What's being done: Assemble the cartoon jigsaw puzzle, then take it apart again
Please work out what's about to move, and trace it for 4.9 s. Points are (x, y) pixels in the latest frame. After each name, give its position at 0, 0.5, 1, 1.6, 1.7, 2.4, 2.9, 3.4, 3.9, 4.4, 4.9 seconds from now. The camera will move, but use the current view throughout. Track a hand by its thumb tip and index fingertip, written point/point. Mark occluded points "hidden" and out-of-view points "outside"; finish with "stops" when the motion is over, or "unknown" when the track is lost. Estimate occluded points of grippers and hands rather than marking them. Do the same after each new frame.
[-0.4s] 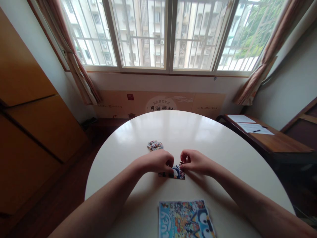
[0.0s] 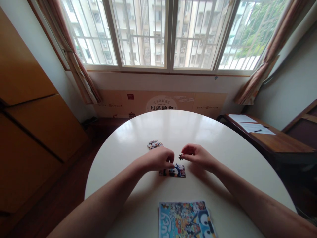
small jigsaw piece: (181, 157) (177, 157) (155, 143) hidden hidden hidden hidden hidden hidden hidden hidden
small blue jigsaw piece: (160, 165) (160, 165) (160, 165) (160, 165) (160, 165) (164, 161) (166, 159) (150, 149) (150, 154) stops
left hand: (173, 168)/(172, 165) (174, 157)/(176, 155) (156, 144)/(157, 145) (161, 159)/(163, 160) (160, 164)/(163, 164) (161, 168)/(162, 170) (163, 160)/(163, 159) (148, 151)/(148, 149) (150, 147)/(150, 146) (157, 145)/(159, 146) (161, 151)/(162, 152)
right hand: (181, 157)/(182, 155) (180, 155)/(180, 152) (183, 158)/(179, 158) (178, 175)/(170, 172) (177, 178)/(168, 173) (178, 179)/(171, 178) stops

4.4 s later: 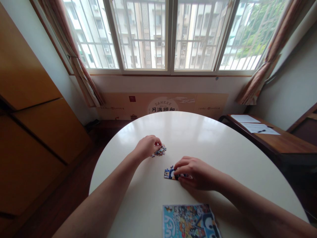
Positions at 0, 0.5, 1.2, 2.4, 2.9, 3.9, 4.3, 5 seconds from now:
assembled cartoon jigsaw section: (173, 174) (173, 173) (175, 166) stops
small jigsaw piece: hidden hidden hidden (169, 162) (170, 158) (158, 144) hidden hidden
left hand: (159, 146)/(161, 147) (164, 152)/(165, 153) (167, 166)/(169, 166) (168, 161)/(169, 163) (169, 158)/(169, 160) (160, 144)/(158, 147) (172, 160)/(174, 159) (170, 161)/(173, 161)
right hand: (181, 180)/(174, 180) (182, 179)/(175, 179) (182, 172)/(176, 171) (182, 171)/(175, 171) (182, 172)/(175, 171) (182, 171)/(175, 171) stops

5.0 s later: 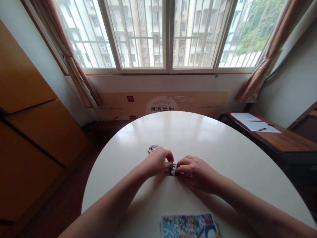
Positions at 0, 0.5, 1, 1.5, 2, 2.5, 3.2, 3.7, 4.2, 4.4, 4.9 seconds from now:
assembled cartoon jigsaw section: (174, 171) (174, 172) (173, 172) (174, 169) (176, 166) (177, 167) (177, 167) (177, 167) (176, 168) (180, 169) (181, 167)
small jigsaw piece: (172, 164) (153, 146) (150, 147) hidden hidden hidden hidden hidden hidden hidden hidden
small jigsaw piece: hidden hidden hidden (167, 168) (170, 166) (170, 167) (153, 147) (153, 149) hidden hidden hidden
left hand: (170, 166)/(173, 166) (153, 146)/(153, 146) (148, 147)/(150, 147) (167, 162)/(169, 161) (168, 167)/(171, 169) (169, 169)/(171, 169) (153, 148)/(153, 148) (153, 149)/(152, 150) (160, 147)/(159, 149) (171, 159)/(171, 159) (177, 170)/(176, 164)
right hand: (181, 176)/(174, 176) (181, 176)/(175, 177) (181, 177)/(175, 178) (181, 175)/(175, 174) (183, 171)/(176, 170) (183, 171)/(177, 170) (181, 172)/(175, 172) (181, 172)/(175, 172) (182, 172)/(175, 172) (187, 165)/(181, 161) (189, 166)/(188, 166)

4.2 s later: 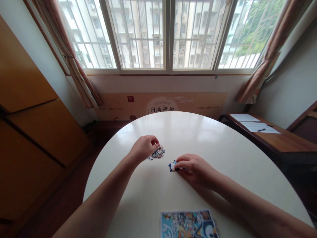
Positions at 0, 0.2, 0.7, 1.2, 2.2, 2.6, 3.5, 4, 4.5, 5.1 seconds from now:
left hand: (159, 146)/(158, 147) (170, 157)/(170, 157) (176, 168)/(175, 163) (175, 171)/(175, 165) (173, 165)/(178, 165) (174, 164)/(177, 164) (175, 164)/(178, 164) (175, 164)/(178, 165) (173, 164)/(179, 166) (173, 163)/(179, 165)
right hand: (180, 170)/(174, 170) (186, 163)/(180, 159) (188, 165)/(187, 165) (188, 166)/(188, 164) (188, 165)/(188, 166) (189, 164)/(189, 165) (184, 167)/(184, 169) (184, 168)/(184, 170) (185, 167)/(185, 168) (189, 165)/(183, 166)

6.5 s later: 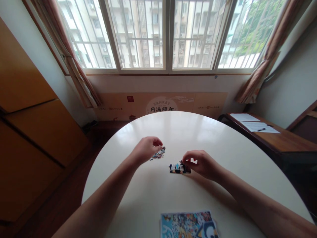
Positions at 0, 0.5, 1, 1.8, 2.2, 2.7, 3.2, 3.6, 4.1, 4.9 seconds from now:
small jigsaw piece: (161, 146) (156, 150) hidden hidden hidden hidden hidden hidden hidden hidden
small jigsaw piece: hidden hidden (181, 163) (177, 158) (153, 147) hidden hidden hidden hidden hidden
small jigsaw piece: hidden hidden hidden hidden hidden hidden (180, 164) (180, 164) (160, 147) hidden
left hand: (162, 148)/(162, 149) (154, 151)/(154, 150) (171, 154)/(171, 156) (172, 156)/(173, 159) (155, 147)/(153, 151) (165, 147)/(164, 149) (178, 164)/(178, 167) (178, 164)/(178, 166) (160, 146)/(159, 149) (168, 153)/(168, 154)
right hand: (186, 163)/(184, 165) (187, 164)/(184, 167) (187, 164)/(184, 165) (186, 166)/(183, 165) (185, 166)/(183, 165) (185, 166)/(184, 166) (183, 166)/(183, 166) (182, 168)/(177, 152) (186, 169)/(179, 149) (187, 166)/(187, 165)

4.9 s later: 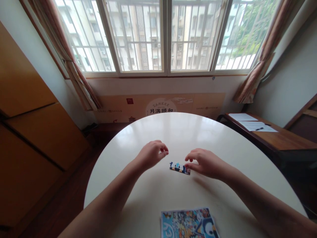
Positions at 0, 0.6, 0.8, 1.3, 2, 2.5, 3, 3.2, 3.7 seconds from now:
left hand: (167, 153)/(168, 155) (171, 167)/(173, 165) (170, 168)/(172, 166) (170, 167)/(172, 167) (172, 168)/(174, 166) (173, 167)/(174, 169) stops
right hand: (186, 165)/(186, 165) (190, 171)/(187, 170) (190, 172)/(187, 170) (189, 172)/(179, 170) (184, 173)/(177, 173) (185, 174)/(177, 174) (185, 174)/(176, 176) (185, 175)/(176, 176) (183, 170)/(179, 169)

